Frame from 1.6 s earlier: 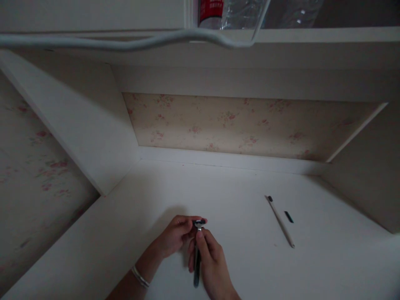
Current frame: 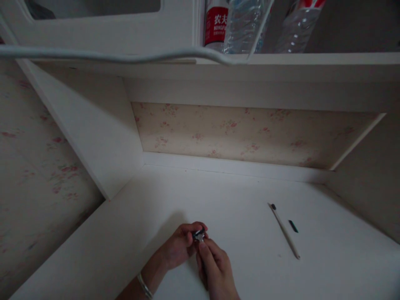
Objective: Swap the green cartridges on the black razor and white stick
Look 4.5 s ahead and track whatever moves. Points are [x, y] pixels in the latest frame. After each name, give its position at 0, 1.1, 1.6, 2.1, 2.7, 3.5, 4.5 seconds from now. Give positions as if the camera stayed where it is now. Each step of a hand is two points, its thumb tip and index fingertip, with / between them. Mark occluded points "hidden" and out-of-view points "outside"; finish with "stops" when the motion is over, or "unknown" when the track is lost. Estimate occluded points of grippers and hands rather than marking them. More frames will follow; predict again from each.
black razor with green cartridge: [203, 260] [203, 260] [204, 260] [206, 263] [206, 259] [205, 260] [207, 249]
left hand: [192, 236]/[199, 230] [192, 235]/[199, 229] [191, 236]/[198, 230] [189, 238]/[197, 233] [191, 236]/[198, 229] [190, 238]/[196, 230] [199, 225]/[201, 223]
right hand: [200, 243]/[195, 258] [200, 243]/[195, 256] [200, 242]/[197, 258] [203, 240]/[198, 261] [203, 239]/[200, 256] [203, 239]/[198, 256] [206, 231]/[195, 233]

